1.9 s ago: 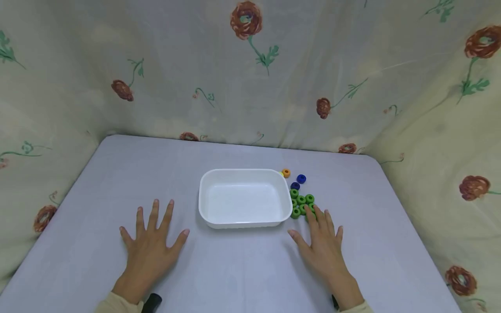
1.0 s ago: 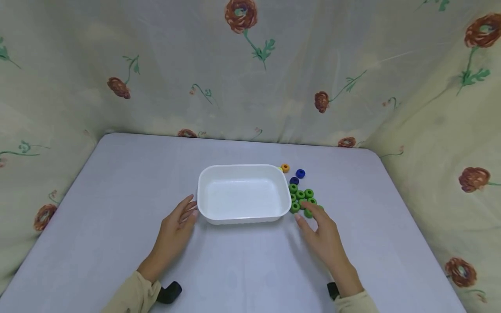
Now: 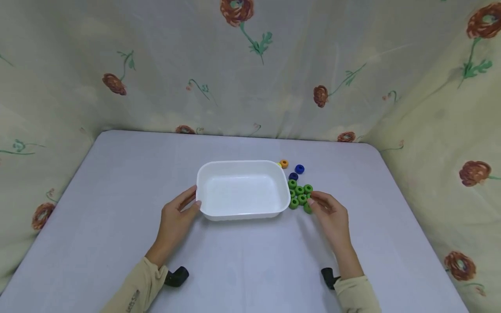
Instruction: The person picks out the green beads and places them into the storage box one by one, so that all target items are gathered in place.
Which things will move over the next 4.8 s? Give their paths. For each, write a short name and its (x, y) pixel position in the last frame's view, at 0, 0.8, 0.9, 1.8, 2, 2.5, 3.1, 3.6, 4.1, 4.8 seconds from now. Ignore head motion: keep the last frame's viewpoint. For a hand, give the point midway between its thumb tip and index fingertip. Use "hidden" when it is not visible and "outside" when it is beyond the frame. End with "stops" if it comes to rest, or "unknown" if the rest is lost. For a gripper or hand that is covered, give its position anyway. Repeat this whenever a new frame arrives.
green bead: hidden (319, 205) (319, 205) (319, 205) (319, 205) (319, 206) (319, 206) (321, 200) (313, 191) (274, 185)
right hand: (312, 194) (323, 203) (322, 203) (319, 201) (319, 202) (319, 201) (319, 202) (321, 197) (313, 188) (276, 184)

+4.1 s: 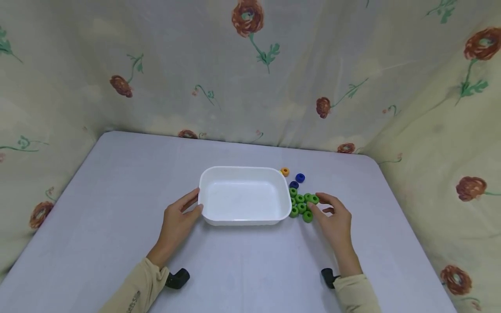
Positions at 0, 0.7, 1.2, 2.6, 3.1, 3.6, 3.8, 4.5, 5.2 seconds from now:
green bead: (314, 199) (276, 191) (252, 193) (216, 207) (213, 208) (210, 209) stops
right hand: (314, 196) (278, 190) (255, 191) (222, 205) (219, 206) (217, 207) (216, 207) (227, 195) (265, 189)

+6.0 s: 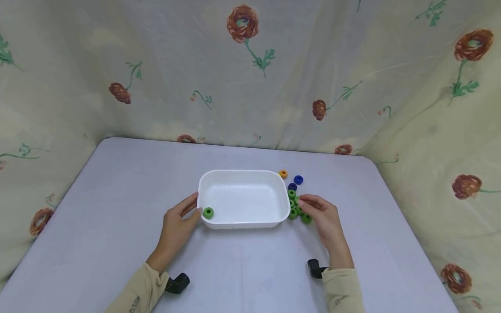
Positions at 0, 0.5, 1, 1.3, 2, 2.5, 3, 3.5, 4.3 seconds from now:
green bead: (306, 218) (306, 218) (306, 218) (306, 218) (306, 218) (306, 218) (307, 217) (312, 210) (292, 192)
right hand: (302, 196) (311, 200) (312, 204) (313, 206) (309, 212) (306, 214) (307, 212) (312, 205) (294, 188)

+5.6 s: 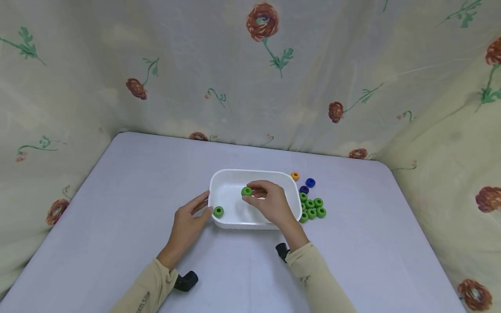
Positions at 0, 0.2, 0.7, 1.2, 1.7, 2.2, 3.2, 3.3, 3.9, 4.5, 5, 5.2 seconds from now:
green bead: (247, 191) (242, 191) (229, 197) (226, 202) (225, 203) (219, 204) stops
right hand: (251, 190) (246, 190) (234, 194) (231, 200) (233, 202) (229, 202) (234, 200) (238, 199) (270, 184) (313, 196) (326, 204) (327, 207)

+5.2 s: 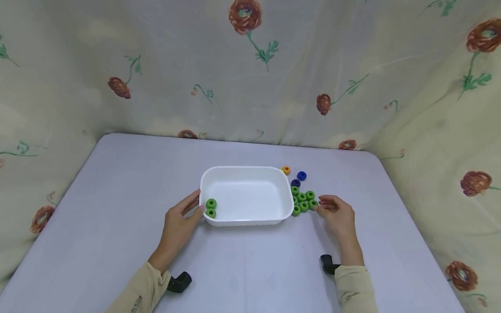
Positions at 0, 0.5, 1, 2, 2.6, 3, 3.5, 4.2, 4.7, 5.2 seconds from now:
green bead: (313, 204) (313, 204) (313, 204) (313, 204) (313, 204) (314, 204) (316, 203) (316, 199) (298, 186) (268, 183)
right hand: (319, 199) (319, 203) (318, 203) (314, 201) (314, 201) (315, 201) (316, 201) (317, 197) (300, 183) (272, 183)

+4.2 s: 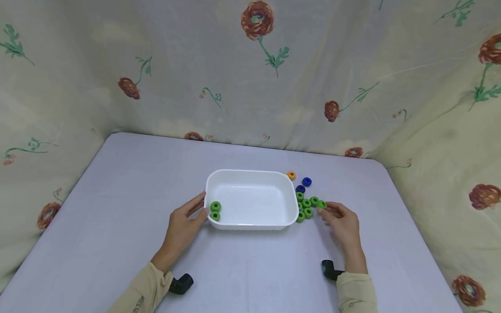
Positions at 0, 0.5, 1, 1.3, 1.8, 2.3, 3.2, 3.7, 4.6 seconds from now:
green bead: (322, 205) (304, 192) (274, 188) (258, 190) (239, 190) (227, 196) (219, 198) stops
right hand: (322, 203) (306, 189) (277, 188) (263, 189) (245, 190) (234, 195) (231, 195) (229, 195) (235, 185)

